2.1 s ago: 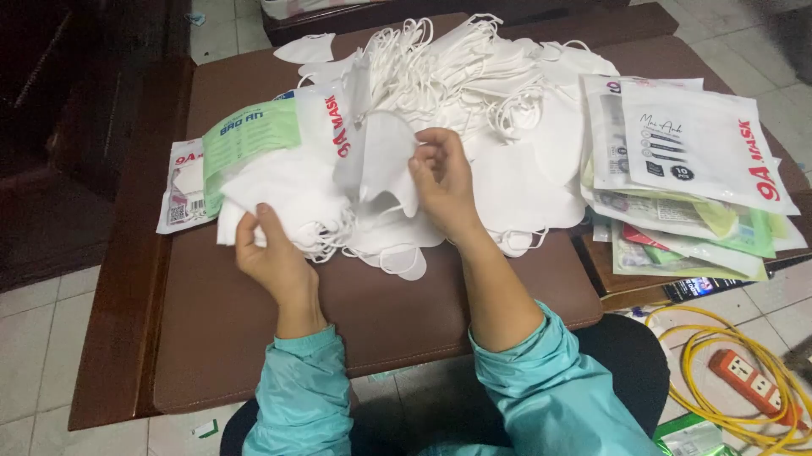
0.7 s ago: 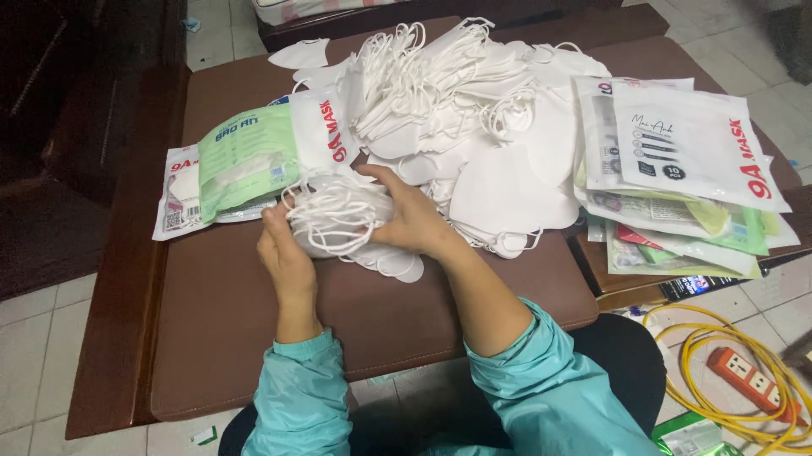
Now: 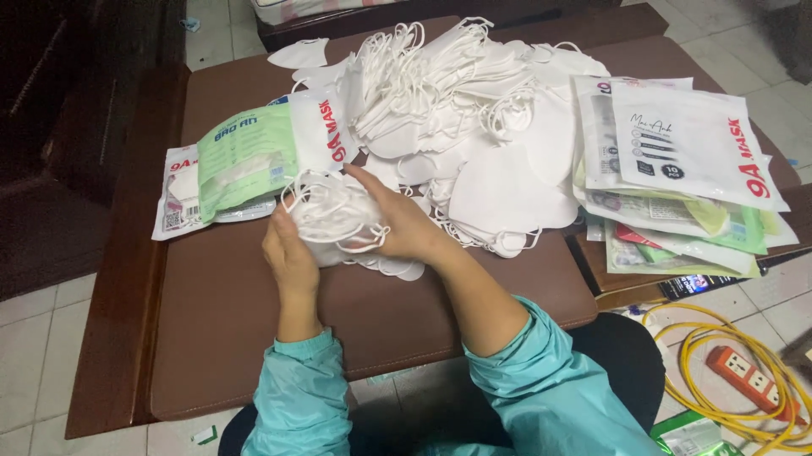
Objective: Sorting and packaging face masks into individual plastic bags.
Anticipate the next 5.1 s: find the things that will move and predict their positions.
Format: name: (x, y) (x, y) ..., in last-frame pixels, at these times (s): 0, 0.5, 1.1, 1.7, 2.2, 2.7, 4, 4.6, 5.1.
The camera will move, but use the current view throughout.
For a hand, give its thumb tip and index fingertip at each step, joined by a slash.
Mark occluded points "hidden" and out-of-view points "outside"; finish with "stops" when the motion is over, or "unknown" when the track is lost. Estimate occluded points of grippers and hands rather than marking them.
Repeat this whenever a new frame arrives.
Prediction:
stack of white face masks: (332, 220) (335, 218) (348, 232) (310, 215) stops
left hand: (277, 215)/(299, 197) (294, 214)/(298, 188) (344, 229)/(326, 211) (289, 199)/(299, 193) (286, 205)/(300, 197) stops
right hand: (347, 248)/(343, 163) (345, 242)/(342, 164) (354, 236)/(355, 162) (352, 229)/(342, 179) (348, 229)/(344, 179) (350, 215)/(354, 167) (348, 214)/(340, 193) (347, 216)/(353, 158) (348, 215)/(345, 172)

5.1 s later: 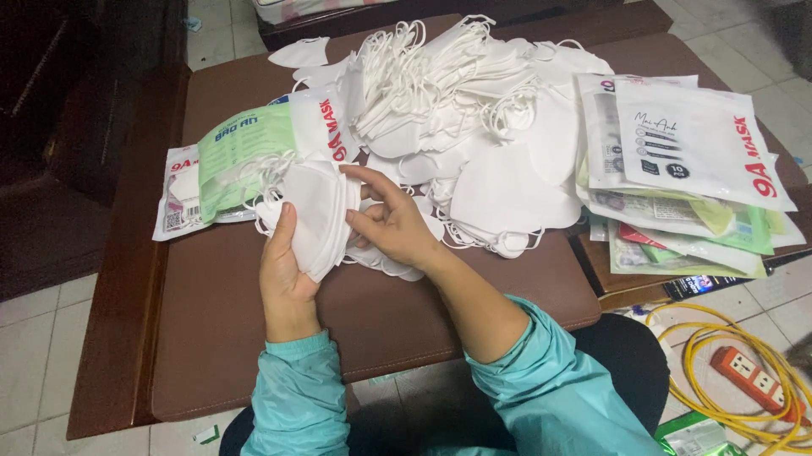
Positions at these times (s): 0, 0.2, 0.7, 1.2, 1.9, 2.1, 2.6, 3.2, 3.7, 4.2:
stack of white face masks: (315, 215) (313, 215) (313, 215) (312, 215) (315, 214) (322, 213) (338, 215) (348, 204) (371, 196) (383, 228)
left hand: (292, 206)/(300, 196) (291, 206)/(299, 196) (290, 205)/(299, 196) (291, 206)/(300, 198) (288, 205)/(292, 195) (304, 207)/(286, 197) (356, 227)/(301, 185) (329, 211)/(297, 190) (459, 198)/(460, 186) (633, 186)/(630, 135)
right hand: (351, 215)/(348, 172) (351, 214)/(339, 190) (347, 221)/(342, 194) (346, 218)/(340, 188) (351, 208)/(352, 161) (350, 209)/(374, 144) (365, 237)/(372, 196) (374, 215)/(372, 196) (406, 215)/(401, 196) (403, 227)/(404, 209)

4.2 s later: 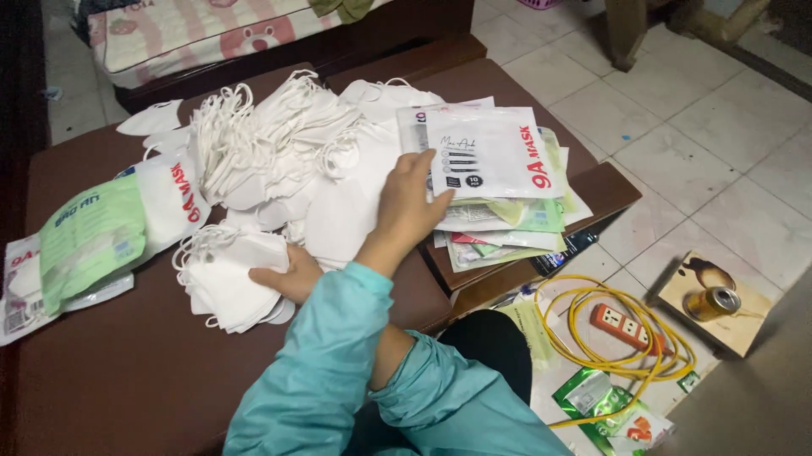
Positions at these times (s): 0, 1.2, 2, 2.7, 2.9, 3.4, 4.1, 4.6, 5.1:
stack of white face masks: (232, 276) (228, 263) (247, 263) (246, 255) (241, 255) (190, 389) (218, 382) (186, 355) hidden
white Mai Anh 9A mask bag: (488, 152) (426, 161) (109, 361) (88, 362) (76, 361) (88, 359) (63, 347) (62, 356) (101, 357)
left hand: (446, 193)/(433, 151) (345, 173)/(353, 157) (124, 355)/(110, 335) (183, 352)/(147, 309) (158, 352)/(133, 319) (165, 354)/(174, 340) (82, 373)/(86, 348) (125, 363)/(117, 341) (163, 357)/(141, 325)
right hand: (250, 272)/(258, 252) (260, 275)/(268, 260) (242, 270)/(266, 250) (250, 257)/(266, 243) (245, 259)/(260, 244) (202, 369)/(181, 360) (215, 362)/(197, 362) (183, 346)/(184, 327) (183, 341)/(182, 310)

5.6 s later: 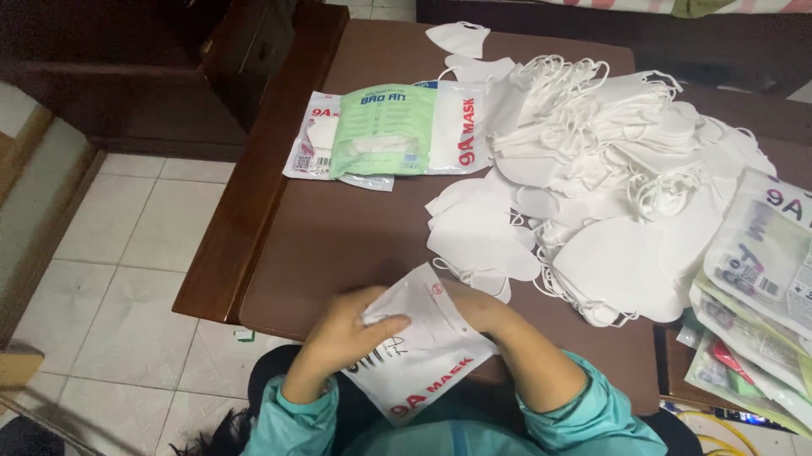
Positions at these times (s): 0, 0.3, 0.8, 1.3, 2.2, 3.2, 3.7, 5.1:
white Mai Anh 9A mask bag: (416, 345) (403, 304) (395, 279) (437, 121) (445, 116) stops
stack of white face masks: hidden hidden hidden hidden (484, 217) (424, 215) (425, 210) (438, 217)
white face mask: hidden hidden hidden hidden hidden (486, 226) (514, 198) hidden
left hand: (399, 324)/(397, 297) (360, 285)/(364, 284) (337, 265)/(336, 265) (368, 262)/(358, 245) (458, 216)/(441, 184) (392, 193)/(391, 178) (390, 195)/(391, 182) (419, 172)/(414, 171)
right hand: (441, 262)/(438, 246) (490, 285)/(478, 238) (431, 294)/(436, 278) (486, 159)/(504, 140) (521, 194)/(522, 185) (503, 219)/(513, 205) (550, 185)/(545, 183) (504, 215)/(515, 193)

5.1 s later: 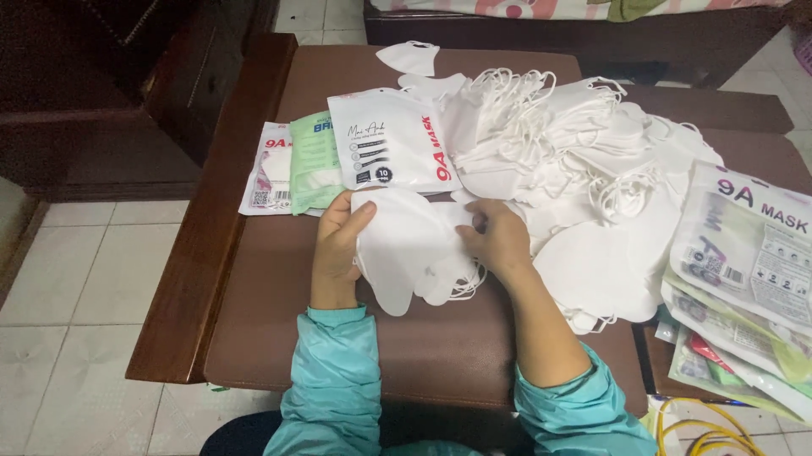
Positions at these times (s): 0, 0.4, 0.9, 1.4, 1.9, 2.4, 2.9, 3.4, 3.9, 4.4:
stack of white face masks: (396, 243) (400, 242) (415, 232) (398, 216) (395, 224) (421, 242) (393, 222) (405, 223) (438, 254) (435, 238)
white face mask: (454, 247) (470, 216) (479, 211) hidden hidden hidden hidden hidden hidden hidden
white face mask: hidden hidden hidden hidden (451, 240) (442, 219) hidden hidden hidden hidden
white face mask: hidden hidden hidden hidden hidden hidden (451, 255) (490, 209) (443, 235) hidden
left hand: (371, 200)/(366, 199) (358, 193)/(360, 211) (396, 199)/(394, 207) (363, 196)/(361, 193) (362, 200)/(361, 191) (394, 208)/(392, 193) (366, 202)/(340, 174) (377, 203)/(376, 190) (421, 216)/(421, 209) (406, 209)/(407, 204)
right hand: (464, 230)/(473, 206) (505, 197)/(507, 195) (505, 197)/(509, 190) (465, 214)/(466, 205) (470, 217)/(476, 211) (487, 202)/(487, 196) (450, 247)/(465, 214) (514, 207)/(523, 203) (475, 231)/(482, 216) (571, 243)/(565, 230)

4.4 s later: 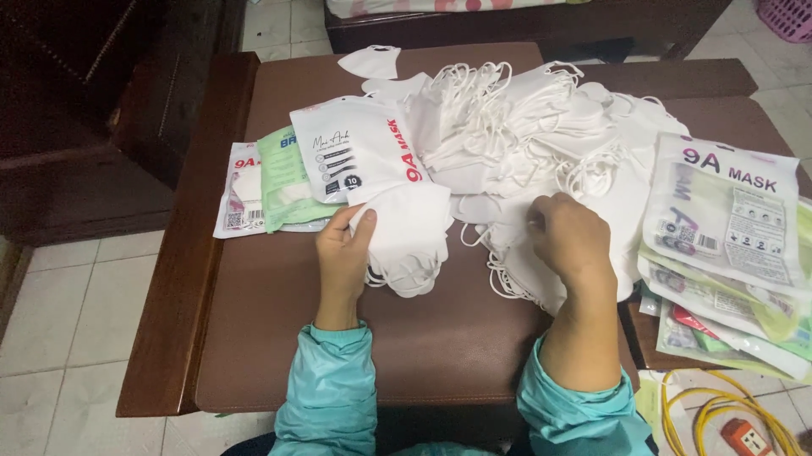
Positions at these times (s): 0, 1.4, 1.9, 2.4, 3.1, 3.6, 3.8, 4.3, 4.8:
stack of white face masks: (406, 237) (405, 256) (407, 253) (415, 255) (406, 248) (410, 250) (411, 251) (410, 250) (404, 253)
white face mask: (523, 243) (452, 253) (426, 269) hidden hidden hidden hidden hidden hidden
white face mask: hidden hidden hidden (485, 213) (474, 170) (415, 225) hidden hidden hidden
white face mask: hidden hidden hidden hidden hidden hidden hidden (472, 195) (455, 216)
left hand: (374, 211)/(375, 207) (392, 224)/(401, 216) (366, 212)/(400, 219) (383, 221)/(384, 216) (371, 217)/(373, 214) (370, 214)/(381, 214) (379, 217)/(379, 212) (378, 216)/(378, 211) (366, 209)/(378, 208)
right hand: (542, 228)/(534, 215) (473, 226)/(473, 219) (460, 227)/(463, 222) (491, 237)/(490, 203) (514, 181)/(512, 174) (461, 200)/(461, 193) (476, 200)/(472, 182) (485, 188)/(482, 180) (505, 184)/(504, 179)

